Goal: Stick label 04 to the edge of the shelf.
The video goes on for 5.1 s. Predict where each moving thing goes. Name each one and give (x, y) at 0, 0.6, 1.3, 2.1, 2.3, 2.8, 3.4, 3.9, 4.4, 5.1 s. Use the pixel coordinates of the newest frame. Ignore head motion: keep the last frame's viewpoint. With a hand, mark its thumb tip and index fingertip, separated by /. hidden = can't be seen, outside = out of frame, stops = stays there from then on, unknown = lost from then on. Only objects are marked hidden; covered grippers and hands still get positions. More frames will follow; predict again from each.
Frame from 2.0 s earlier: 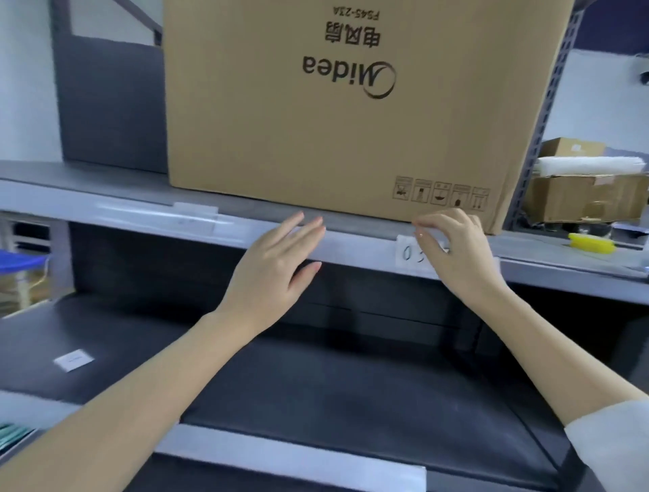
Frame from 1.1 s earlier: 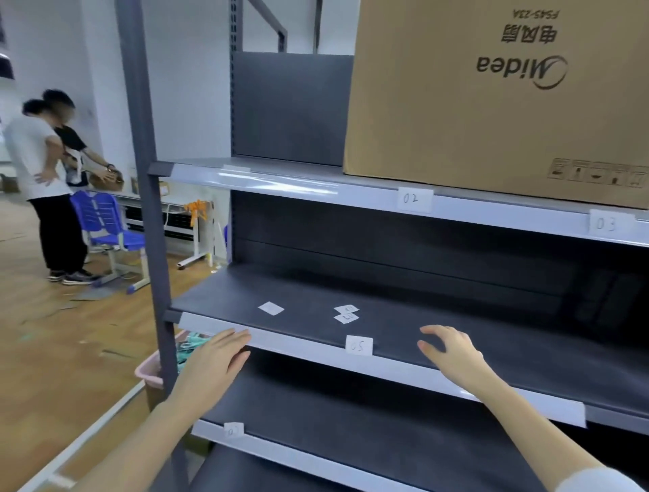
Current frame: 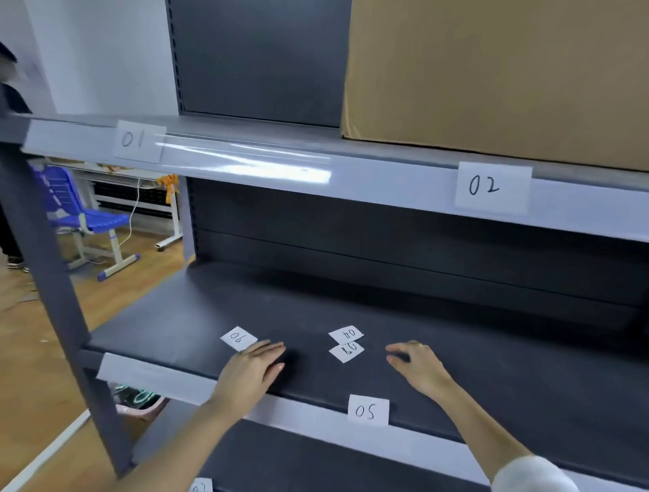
white paper label 04: (346, 334) (345, 333) (344, 329) (352, 325) (357, 321) (361, 328) (241, 332) (198, 362) (181, 361) (175, 377)
left hand: (279, 367)/(282, 363) (274, 348)/(284, 351) (269, 352)/(276, 347) (267, 352)/(277, 351) (266, 350)/(278, 350) (257, 343)/(266, 347) (149, 367)/(169, 372) (143, 366)/(167, 370) (147, 383)/(159, 384) (147, 394)/(158, 388)
right hand: (388, 354)/(383, 347) (367, 333)/(370, 343) (370, 335)/(372, 330) (366, 323)/(356, 320) (372, 315)/(366, 317) (367, 325)/(368, 314) (259, 334)/(250, 334) (217, 359)/(207, 358) (203, 353)/(188, 355) (198, 369)/(184, 373)

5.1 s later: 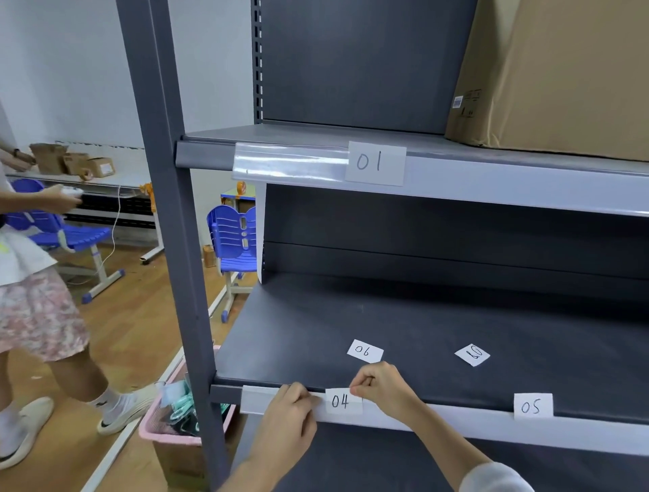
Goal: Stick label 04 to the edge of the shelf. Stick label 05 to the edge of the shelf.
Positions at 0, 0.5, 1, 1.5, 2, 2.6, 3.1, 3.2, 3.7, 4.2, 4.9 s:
white paper label 05: (533, 406) (533, 406) (533, 406) (533, 406) (533, 406) (533, 406) (532, 405) (531, 405) (532, 406) (532, 416) (530, 424)
left hand: (309, 422)/(318, 414) (307, 423)/(317, 415) (309, 432)/(317, 408) (343, 429)/(346, 389) outside/(474, 452) (493, 404)/(478, 403) (482, 427)/(485, 426) (474, 417)/(479, 419) (471, 415)/(477, 414) (471, 413)/(475, 412) (476, 411)/(477, 410)
right hand: (353, 389)/(353, 395) (358, 392)/(357, 398) (358, 391)/(358, 397) (444, 421)/(436, 427) outside/(602, 483) (568, 398)/(559, 399) (546, 384)/(537, 390) (545, 386)/(536, 392) (539, 388)/(532, 393) (536, 399)/(536, 409) (536, 404)/(533, 413)

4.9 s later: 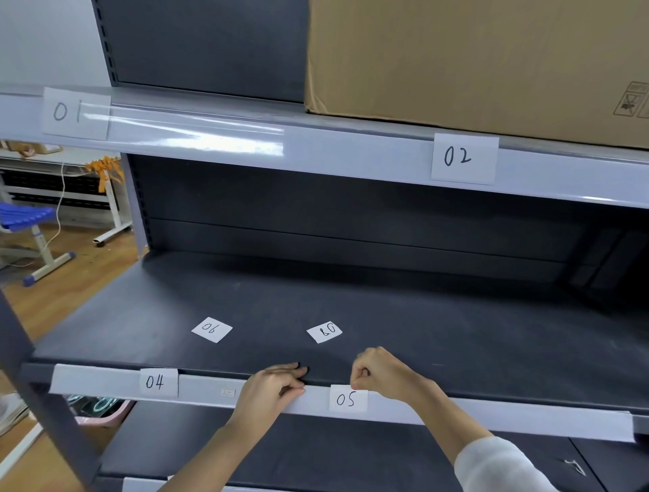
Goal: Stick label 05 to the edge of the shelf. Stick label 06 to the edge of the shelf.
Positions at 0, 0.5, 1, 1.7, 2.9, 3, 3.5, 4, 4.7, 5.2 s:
white paper label 06: (212, 329) (212, 329) (212, 329) (208, 329) (339, 338) (369, 350) (543, 425) (563, 401) (581, 384) (577, 375)
left hand: (302, 387)/(305, 387) (301, 382)/(305, 377) (253, 375)/(254, 365) (216, 396)/(223, 384) (285, 367)/(297, 373) (313, 379)/(321, 386) (485, 448)/(463, 452) (524, 414)/(506, 428) (567, 405)/(543, 416) (566, 408)/(544, 410)
right hand: (358, 380)/(357, 388) (359, 378)/(356, 387) (320, 362)/(320, 364) (226, 328)/(232, 338) (358, 336)/(361, 340) (391, 348)/(393, 352) (564, 422)/(584, 447) (588, 403)/(584, 410) (589, 379)/(606, 386) (584, 368)/(602, 376)

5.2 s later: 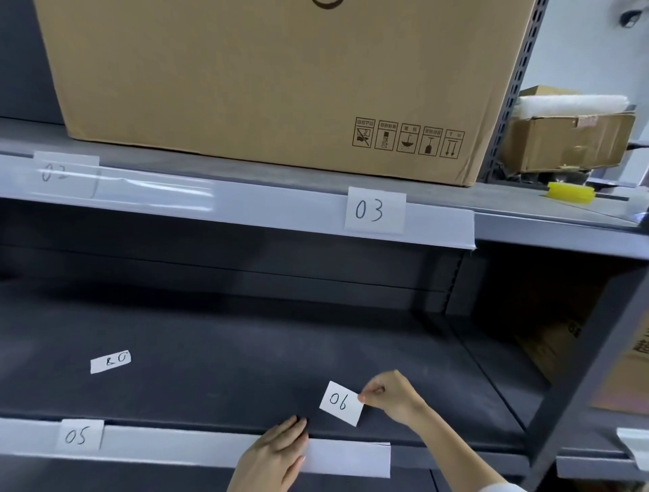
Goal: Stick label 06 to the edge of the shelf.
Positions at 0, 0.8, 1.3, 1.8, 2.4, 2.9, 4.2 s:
white paper label 06: (342, 403) (336, 422) (338, 430) (343, 449) stops
left hand: (303, 439)/(310, 443) (299, 443)/(313, 457) (299, 442)/(312, 459) (301, 443)/(313, 459) (302, 440)/(312, 460) (275, 434)/(279, 442) outside
right hand: (358, 395)/(360, 402) (353, 409)/(353, 411) (353, 418)/(353, 420) (356, 429)/(358, 431) (357, 435)/(357, 434) (356, 425)/(357, 431) outside

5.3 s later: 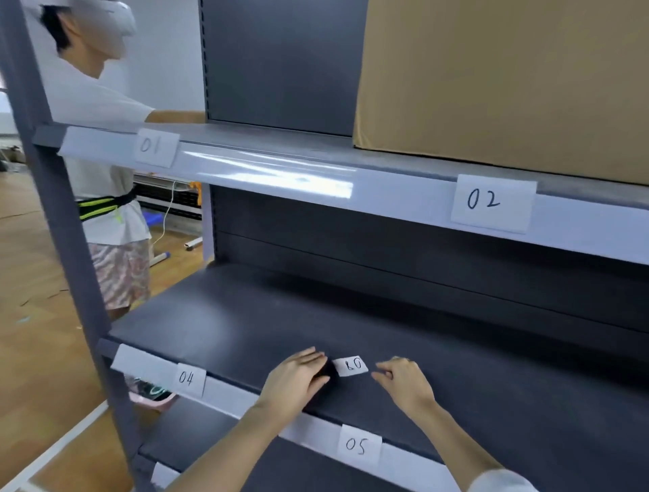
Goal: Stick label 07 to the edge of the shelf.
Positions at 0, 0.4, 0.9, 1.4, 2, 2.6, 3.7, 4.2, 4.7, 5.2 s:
white paper label 08: (350, 366) (350, 366) (352, 364) (355, 373) outside outside outside outside outside outside
left hand: (334, 374)/(327, 379) (341, 367)/(342, 346) (330, 363)/(331, 338) (305, 368)/(307, 344) outside outside outside outside outside outside
right hand: (373, 366)/(379, 367) (368, 362)/(371, 371) (372, 368)/(371, 377) (373, 376)/(370, 384) outside outside outside outside outside outside

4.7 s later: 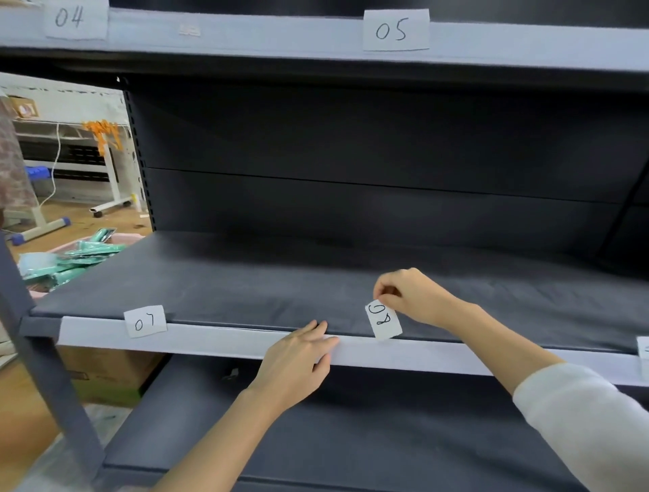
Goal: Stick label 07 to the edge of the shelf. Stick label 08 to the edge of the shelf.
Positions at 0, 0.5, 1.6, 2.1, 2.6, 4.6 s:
white paper label 08: (383, 319) (365, 348) stops
left hand: (326, 340)/(338, 332) (318, 345)/(342, 323) (300, 372)/(318, 356) (114, 393)/(105, 348) (106, 350)/(107, 307) (229, 297)/(215, 270)
right hand: (385, 294)/(378, 306) (355, 332)/(347, 332) (355, 328)/(352, 338) (234, 315)/(228, 319) (168, 303)/(168, 297) (431, 302)/(426, 295)

